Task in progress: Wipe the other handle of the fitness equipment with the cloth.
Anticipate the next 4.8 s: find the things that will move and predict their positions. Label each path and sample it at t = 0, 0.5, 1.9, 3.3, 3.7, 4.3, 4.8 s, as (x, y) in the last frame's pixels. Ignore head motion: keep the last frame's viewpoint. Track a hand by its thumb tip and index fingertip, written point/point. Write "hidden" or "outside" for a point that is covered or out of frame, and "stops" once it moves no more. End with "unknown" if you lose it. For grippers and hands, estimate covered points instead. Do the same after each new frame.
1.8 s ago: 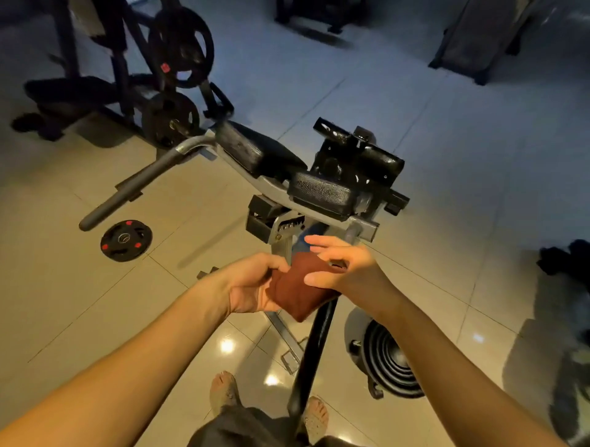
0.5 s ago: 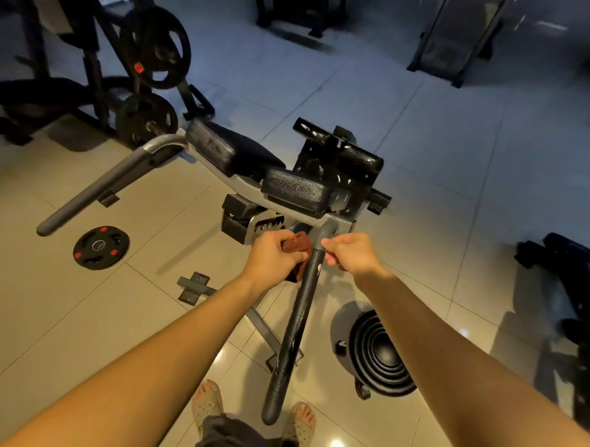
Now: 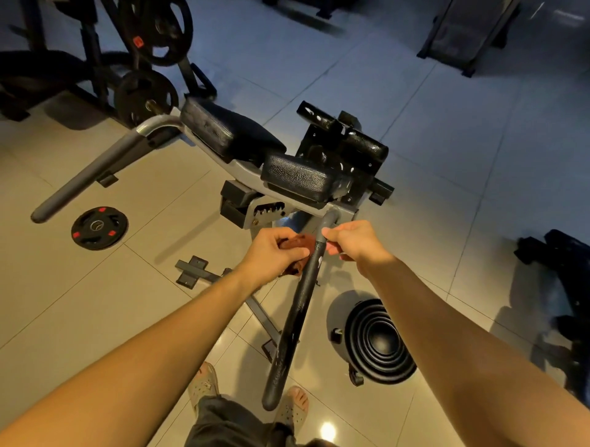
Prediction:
reddish-brown cloth: (301, 250) (300, 251) (277, 334) (299, 319) (290, 318) (289, 307) (301, 267)
left hand: (307, 251)/(307, 249) (310, 256)/(315, 248) (282, 345)/(292, 333) (303, 322)/(311, 311) (290, 324)/(301, 312) (291, 312)/(296, 304) (307, 274)/(312, 268)

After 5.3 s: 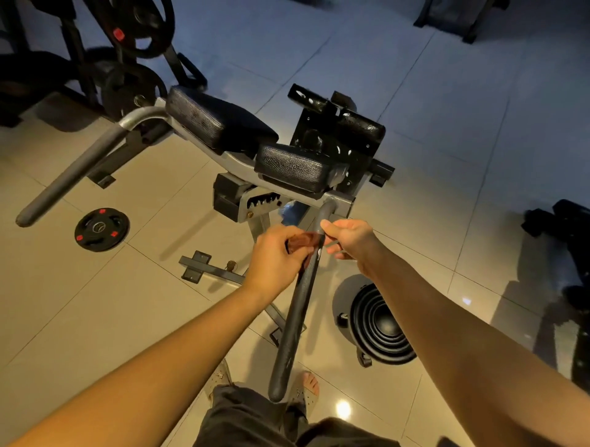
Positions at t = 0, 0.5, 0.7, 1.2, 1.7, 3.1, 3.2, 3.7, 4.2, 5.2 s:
reddish-brown cloth: (304, 242) (268, 302) (284, 282) (323, 283) (320, 244) (306, 295) (304, 289) (300, 280) (289, 326) (280, 351)
left hand: (310, 247)/(313, 239) (281, 283)/(279, 282) (280, 257)/(283, 253) (307, 281)/(310, 290) (293, 288)/(293, 290) (289, 294)/(284, 293) (288, 295)/(286, 292) (273, 341)/(274, 325) (267, 380)/(264, 371) (271, 390)/(270, 381)
right hand: (321, 221)/(321, 236) (325, 256)/(325, 263) (316, 279)/(317, 276) (331, 277)/(332, 260) (322, 238)/(325, 224) (299, 288)/(295, 286) (301, 283)/(296, 283) (300, 276)/(297, 272) (287, 320)/(283, 314) (286, 348)/(277, 340)

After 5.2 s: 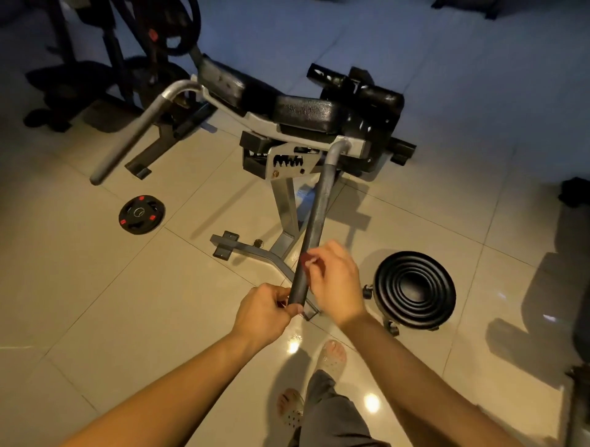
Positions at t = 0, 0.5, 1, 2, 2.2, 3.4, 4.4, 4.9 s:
reddish-brown cloth: (309, 265) (309, 267) (311, 266) (317, 226) (302, 287) (323, 208) (331, 205) (330, 216)
right hand: (315, 262)/(306, 255) (315, 267)/(306, 261) (319, 261)/(310, 256) (319, 226)/(315, 222) (305, 284)/(300, 282) (319, 197)/(318, 193) (336, 186)/(329, 180) (336, 198)/(330, 190)

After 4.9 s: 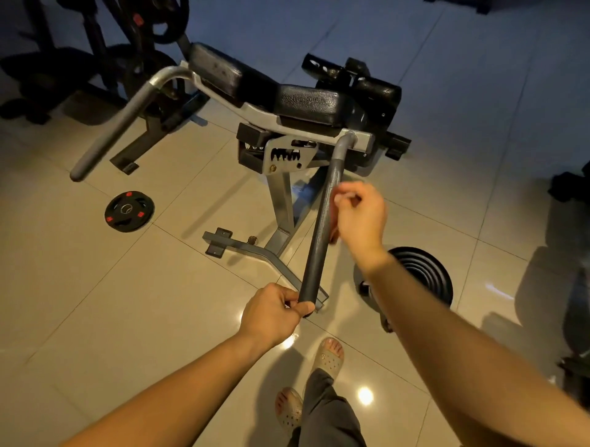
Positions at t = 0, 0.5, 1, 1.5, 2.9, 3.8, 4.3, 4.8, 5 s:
reddish-brown cloth: (336, 214) (330, 248) (321, 259) (325, 257) (320, 304) (332, 241) (332, 249) (326, 275) (332, 248)
left hand: (312, 300)/(308, 308) (313, 301)/(305, 309) (309, 301)/(306, 307) (309, 302)/(303, 315) (307, 299)/(308, 294) (307, 300)/(300, 297) (306, 300)/(299, 295) stops
right hand: (341, 195)/(335, 186) (333, 231)/(325, 223) (324, 253)/(314, 244) (318, 249)/(312, 237) (314, 292)/(306, 284) (331, 225)/(329, 216) (332, 235)/(329, 229) (323, 260)/(317, 254) (326, 232)/(322, 227)

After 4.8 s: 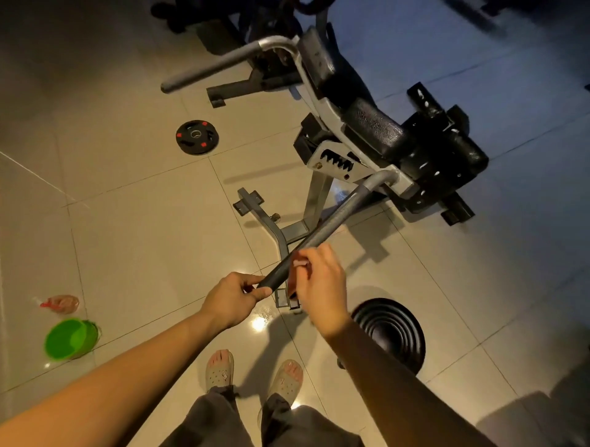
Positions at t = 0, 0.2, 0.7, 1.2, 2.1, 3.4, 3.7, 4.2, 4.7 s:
reddish-brown cloth: (294, 276) (312, 257) (295, 277) (305, 268) (313, 254) (320, 253) (336, 229) (325, 239) (314, 246)
left hand: (268, 285)/(269, 276) (267, 285)/(269, 276) (267, 285)/(265, 276) (266, 286)/(264, 275) (274, 271)/(271, 260) (277, 271)/(270, 266) stops
right hand: (298, 262)/(298, 254) (315, 241)/(315, 235) (293, 263)/(292, 253) (302, 251)/(302, 243) (314, 239)/(313, 230) (327, 242)/(322, 232) (343, 220)/(338, 216) (330, 231)/(328, 226) (317, 240)/(317, 229)

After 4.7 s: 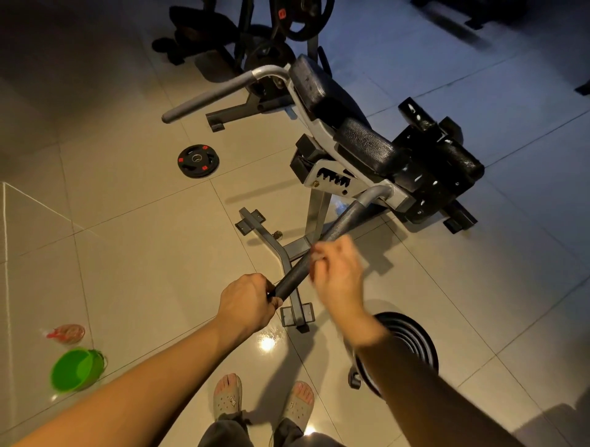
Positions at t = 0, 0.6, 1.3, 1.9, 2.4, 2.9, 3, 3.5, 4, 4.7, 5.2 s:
reddish-brown cloth: (314, 265) (293, 310) (330, 256) (334, 239) (342, 225) (344, 220) (337, 230) (338, 226) (319, 251) (284, 304) (310, 276)
left hand: (278, 292)/(271, 288) (281, 295)/(273, 290) (274, 307)/(280, 290) (276, 307)/(277, 295) (275, 310)/(283, 300) (276, 307)/(282, 297) (274, 308)/(282, 299) (275, 309)/(278, 305) (274, 313)/(266, 312) (274, 312)/(268, 313) (271, 312)/(276, 301)
right hand: (317, 258)/(316, 247) (293, 303)/(289, 288) (331, 242)/(332, 233) (339, 226)/(339, 223) (345, 209)/(349, 205) (347, 205)/(352, 202) (341, 216)/(344, 213) (342, 214)/(344, 210) (323, 245)/(324, 236) (296, 292)/(295, 284) (328, 264)/(328, 256)

